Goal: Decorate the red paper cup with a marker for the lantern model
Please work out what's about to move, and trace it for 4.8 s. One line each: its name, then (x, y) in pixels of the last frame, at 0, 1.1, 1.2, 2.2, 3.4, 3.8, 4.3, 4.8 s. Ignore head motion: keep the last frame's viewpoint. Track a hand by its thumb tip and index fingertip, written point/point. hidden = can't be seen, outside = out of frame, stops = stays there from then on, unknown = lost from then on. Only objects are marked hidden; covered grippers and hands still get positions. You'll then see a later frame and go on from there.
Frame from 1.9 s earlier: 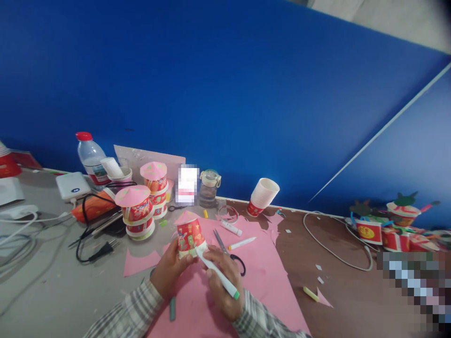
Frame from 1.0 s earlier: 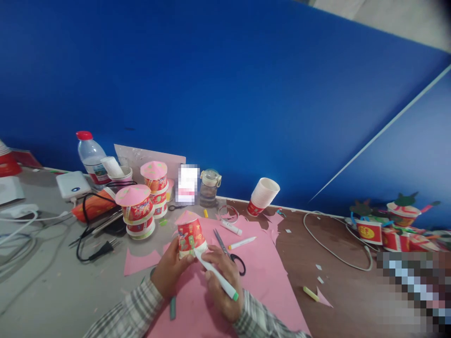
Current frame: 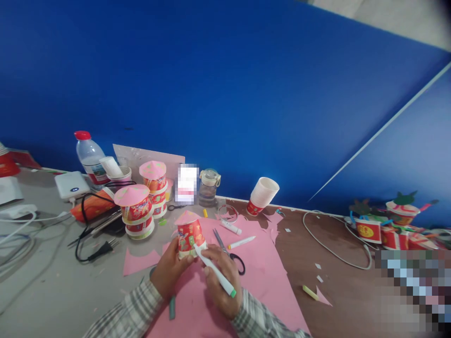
white marker with green end: (216, 270) (219, 270) (219, 270) (217, 275) (218, 276) (223, 268) stops
right hand: (208, 266)/(203, 254) (211, 264)/(206, 254) (212, 265)/(207, 253) (210, 270)/(204, 259) (210, 270)/(204, 262) (215, 264)/(210, 251) (215, 259)/(211, 247) (214, 260)/(209, 248)

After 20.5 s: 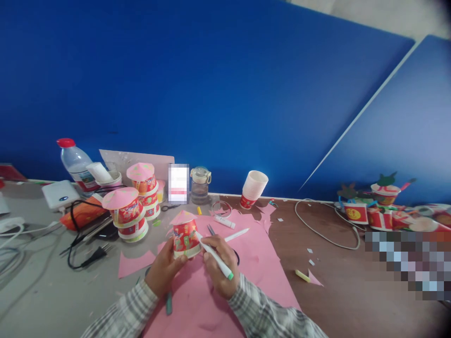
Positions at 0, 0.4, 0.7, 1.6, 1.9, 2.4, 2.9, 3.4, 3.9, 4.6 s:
red paper cup lantern with pink roof: (185, 234) (185, 234) (184, 232) (176, 230) (183, 235) (185, 238) stops
white marker with green end: (215, 255) (215, 255) (220, 251) (233, 229) (241, 232) (230, 249) (238, 232) (245, 231) (233, 247) (231, 250)
green marker cap: (168, 303) (168, 303) (168, 303) (168, 303) (168, 303) (168, 303) (168, 296) (201, 266) (210, 259) (212, 261)
left hand: (187, 255)/(188, 239) (188, 256)/(188, 241) (184, 252)/(186, 237) (182, 247)/(178, 234) (188, 253)/(179, 234) (186, 252)/(175, 229) (176, 300)/(176, 283) (198, 269)/(205, 263) (208, 263)/(210, 252) (209, 266)/(212, 255)
right hand: (207, 252)/(200, 243) (206, 253)/(200, 244) (211, 248)/(209, 234) (225, 233)/(225, 215) (233, 236)/(231, 219) (221, 246)/(219, 228) (230, 237)/(228, 221) (257, 221)/(232, 227) (235, 231)/(228, 248) (228, 236)/(223, 253)

